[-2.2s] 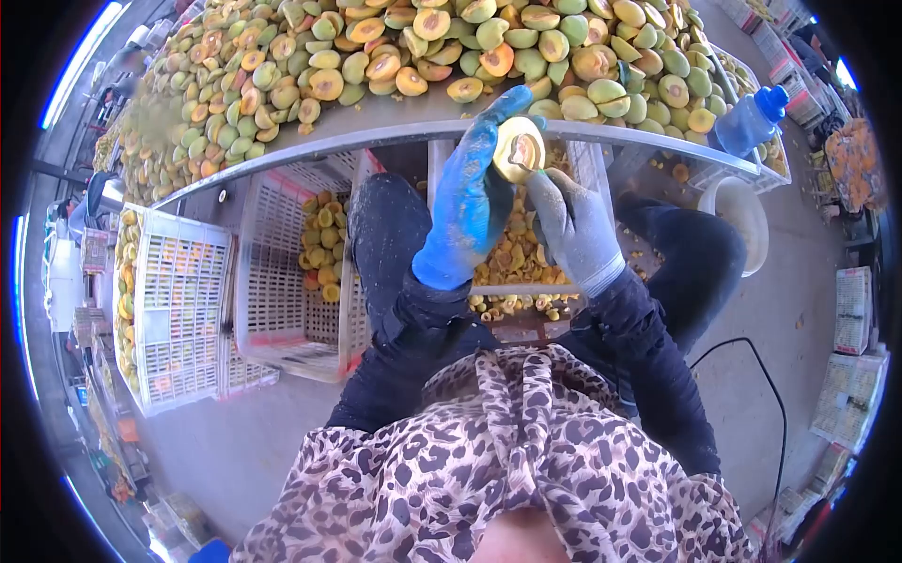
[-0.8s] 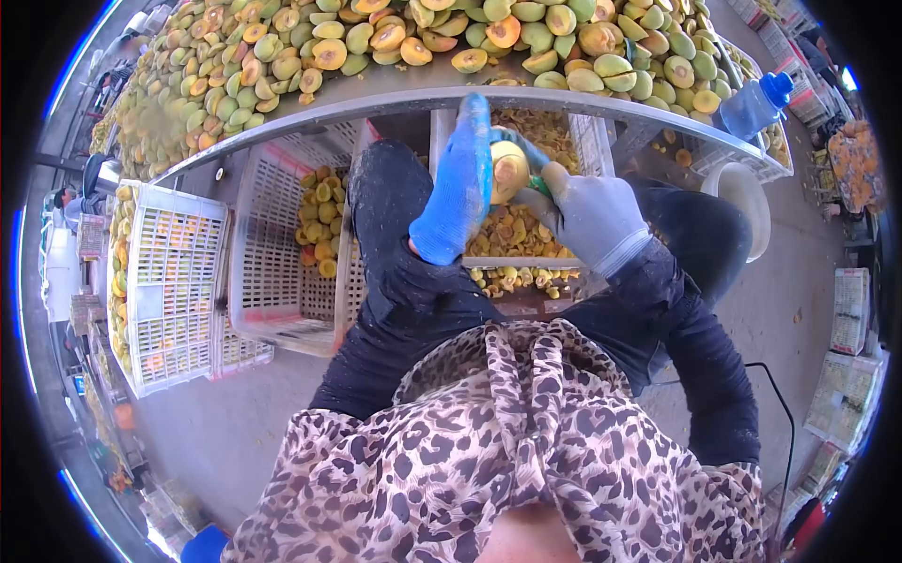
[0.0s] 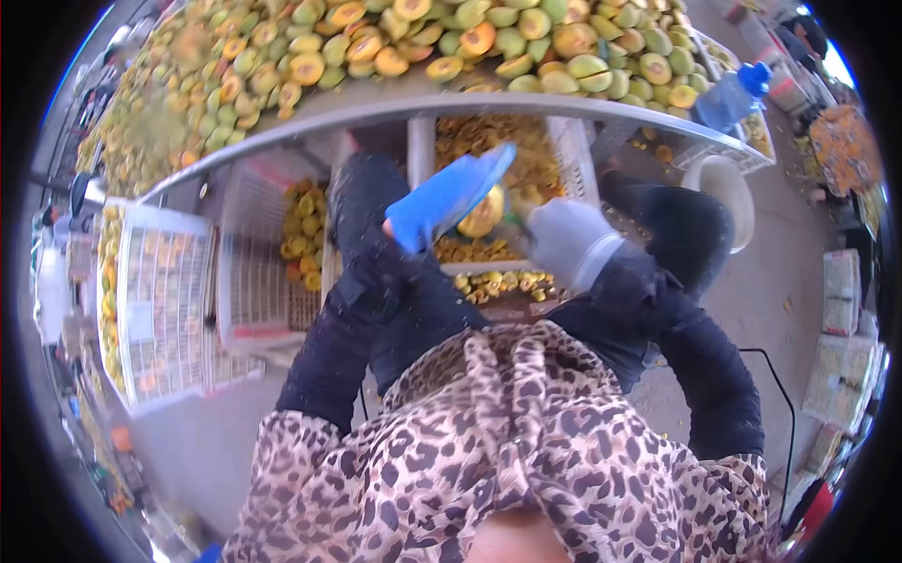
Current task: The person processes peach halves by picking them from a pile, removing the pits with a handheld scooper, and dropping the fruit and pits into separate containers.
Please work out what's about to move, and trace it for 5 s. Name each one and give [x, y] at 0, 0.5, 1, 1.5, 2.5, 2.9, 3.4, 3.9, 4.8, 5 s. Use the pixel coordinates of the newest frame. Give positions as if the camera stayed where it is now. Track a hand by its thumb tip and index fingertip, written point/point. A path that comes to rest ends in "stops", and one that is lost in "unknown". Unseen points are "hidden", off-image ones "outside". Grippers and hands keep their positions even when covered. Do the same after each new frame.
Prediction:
green-handled pitting scooper: [519, 220] [504, 213] [519, 217] [549, 162] [506, 165] [546, 195] [503, 207] [481, 100] [492, 204] [496, 200]
peach half: [482, 211] [490, 188] [493, 153] [474, 121] [458, 160] hidden hidden hidden hidden hidden
peach half: [364, 48] [364, 48] [364, 48] [364, 48] [364, 48] [364, 48] [365, 45] [432, 85] [457, 141] [468, 134]
left hand: [492, 196]/[497, 151] [492, 134]/[511, 167] [451, 87]/[520, 135] [447, 101]/[473, 88] [459, 155]/[453, 124] [292, 150]/[272, 135] [412, 55]/[386, 47] [393, 58]/[438, 48] [411, 96]/[459, 98] [429, 81]/[487, 109]
right hand: [509, 235]/[532, 233] [494, 219]/[498, 226] [510, 183]/[517, 245] [532, 168]/[546, 178] [505, 174]/[519, 167] [536, 194]/[552, 195] [494, 210]/[512, 209] [469, 109]/[489, 116] [470, 171]/[485, 224] [474, 161]/[493, 217]

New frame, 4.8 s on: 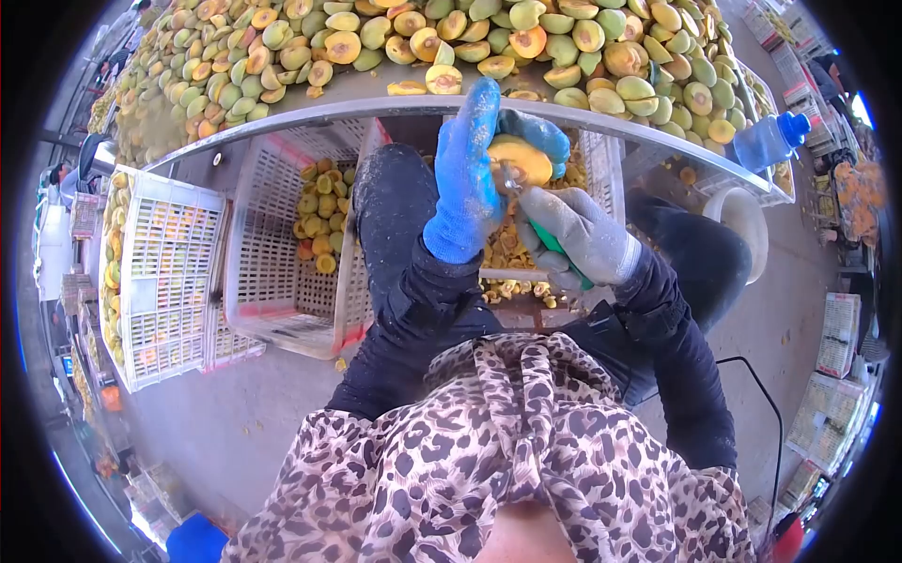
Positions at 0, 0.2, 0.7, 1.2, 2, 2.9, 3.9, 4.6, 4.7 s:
green-handled pitting scooper: [543, 231] [549, 229] [565, 211] [568, 187] [578, 190] [508, 132] [580, 171] [591, 197] [585, 190]
peach half: [519, 162] [531, 156] [550, 157] [477, 121] hidden hidden hidden hidden hidden
peach half: [406, 89] [406, 89] [406, 89] [406, 89] [406, 89] [484, 112] [497, 155] hidden hidden
left hand: [478, 107]/[522, 113] [498, 93]/[550, 130] [536, 111]/[569, 135] [448, 92]/[476, 93] [333, 156]/[319, 142] [442, 89]/[466, 84] [491, 133]/[495, 120] [354, 135]/[343, 125] [394, 93]/[378, 76]
right hand: [527, 195]/[531, 247] [534, 186]/[541, 243] [565, 176]/[567, 240] [556, 192]/[568, 197] [567, 189]/[583, 190] [496, 139]/[501, 152] [563, 171]/[574, 182] [581, 195]/[595, 196] [573, 196]/[589, 196]

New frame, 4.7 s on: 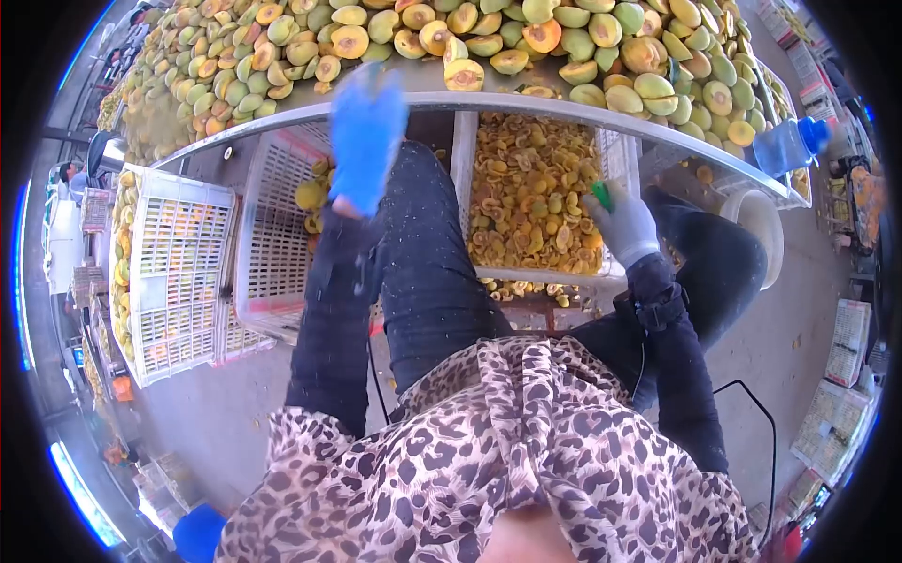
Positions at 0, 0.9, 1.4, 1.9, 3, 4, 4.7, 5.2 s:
green-handled pitting scooper: [600, 191] [570, 149] [562, 186] [564, 259] [566, 181] [589, 207] [554, 220] [561, 123]
peach half: [464, 76] [540, 119] [547, 158] [545, 182] [534, 191] [459, 197] hidden hidden
peach half: hidden [457, 55] [457, 55] [457, 55] [457, 55] [457, 55] [466, 51] [534, 96]
left hand: [401, 90]/[384, 73] [500, 72]/[547, 71] [495, 99]/[572, 113] [493, 121]/[556, 147] [530, 171]/[528, 145] [474, 181]/[466, 148] [476, 60]/[447, 41] [488, 47]/[537, 52]
right hand: [588, 198]/[604, 198] [555, 157]/[570, 161] [549, 195]/[549, 213] [558, 214]/[555, 257] [570, 187]/[593, 188] [579, 214]/[596, 218] [546, 226]/[560, 226] [554, 131]/[560, 141]

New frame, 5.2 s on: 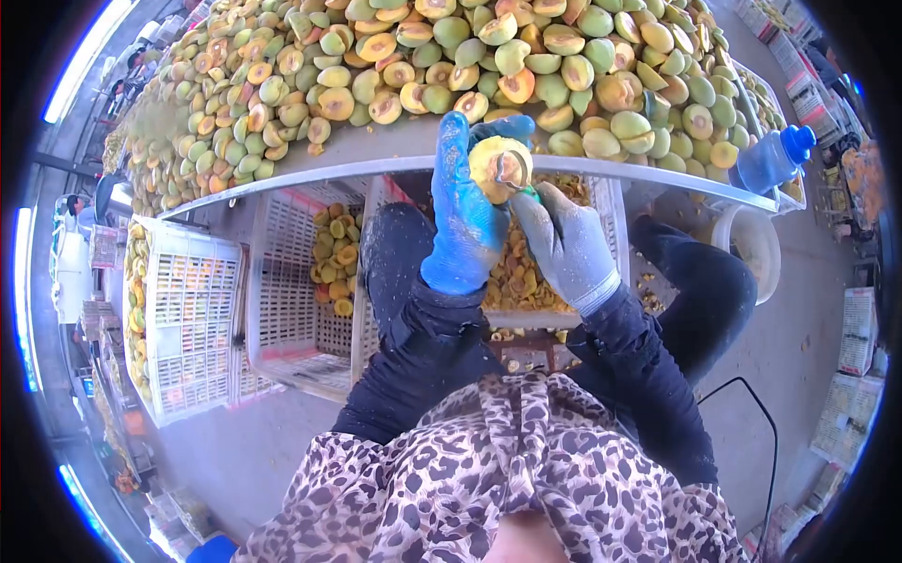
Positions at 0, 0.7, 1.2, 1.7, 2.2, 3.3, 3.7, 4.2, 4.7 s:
green-handled pitting scooper: [527, 193] [533, 258] [549, 295] [544, 226] [587, 233] [561, 237] [557, 215] [550, 248] [566, 241]
peach half: [500, 167] [507, 249] [525, 235] [500, 235] [415, 296] hidden hidden hidden hidden
peach half: hidden hidden hidden [500, 136] [500, 136] [528, 125] [538, 198] [531, 236] [520, 232]
left hand: [453, 125]/[503, 119] [455, 189]/[513, 183] [491, 180]/[541, 189] [465, 195]/[493, 194] [403, 250]/[402, 238] [526, 126]/[527, 111] [496, 165]/[540, 151] [494, 165]/[549, 193] [475, 180]/[527, 172]
right hand: [519, 204]/[528, 208] [516, 270]/[525, 271] [546, 267]/[548, 328] [537, 233]/[561, 234] [578, 232]/[590, 226] [555, 247]/[565, 246] [550, 225]/[553, 229] [540, 263]/[541, 263] [552, 251]/[573, 256]

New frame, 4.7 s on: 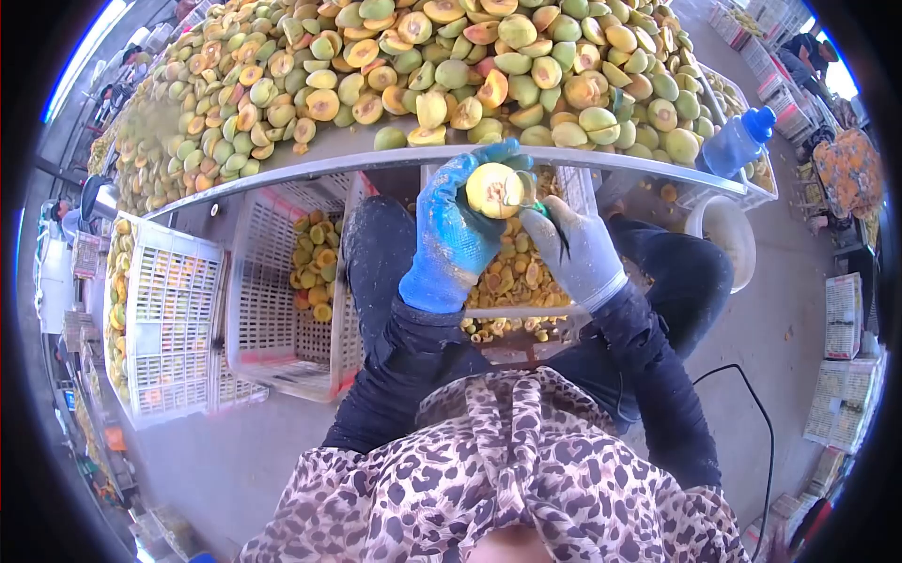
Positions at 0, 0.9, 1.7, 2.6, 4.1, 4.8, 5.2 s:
green-handled pitting scooper: [538, 208] [505, 273] [537, 243] [523, 258] [521, 226] [506, 225] [503, 258]
peach half: [495, 190] [489, 222] [489, 184] hidden hidden hidden hidden
peach half: [427, 137] [427, 137] [427, 137] [427, 137] [431, 116] [480, 199] [480, 244]
left hand: [452, 152]/[499, 147] [448, 179]/[497, 182] [461, 157]/[502, 157] [507, 189]/[526, 236] [439, 118]/[425, 110] [450, 159]/[487, 146] [469, 207]/[507, 180]
right hand: [526, 216]/[546, 224] [503, 239]/[502, 287] [531, 250]/[537, 252] [511, 272]/[545, 272] [517, 233]/[526, 231] [493, 230]/[501, 236] [500, 254]/[498, 286]

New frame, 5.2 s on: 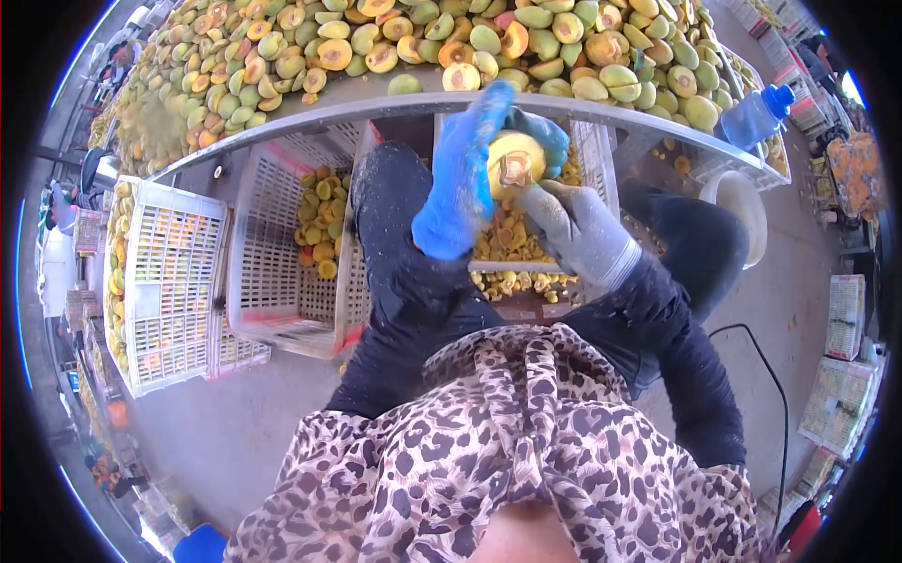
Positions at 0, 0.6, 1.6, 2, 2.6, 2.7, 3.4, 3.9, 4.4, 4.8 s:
green-handled pitting scooper: [530, 193] [565, 233] [586, 159] [535, 152] [572, 191] [542, 195] [499, 112] [515, 147] [526, 175] [544, 171]
peach half: [514, 162] [548, 181] [460, 128] [488, 152] hidden hidden hidden hidden hidden hidden
green-skinned peach half: [404, 86] [404, 86] [404, 86] [404, 86] [404, 86] [404, 86] [467, 89] [488, 120] [498, 153] [499, 146]
left hand: [503, 124]/[539, 108] [540, 138]/[568, 126] [418, 102]/[460, 96] [502, 152]/[475, 123] [337, 125]/[326, 121] [384, 91]/[368, 78] [426, 51]/[480, 59] [486, 81]/[500, 73] [471, 115]/[507, 112] [461, 125]/[504, 106]
right hand: [528, 187]/[522, 224] [558, 195]/[569, 260] [584, 137]/[567, 182] [527, 158]/[551, 161] [560, 192]/[577, 189] [537, 199]/[551, 196] [486, 120]/[506, 125] [497, 156]/[522, 159] [514, 181]/[540, 185] [543, 178]/[542, 193]

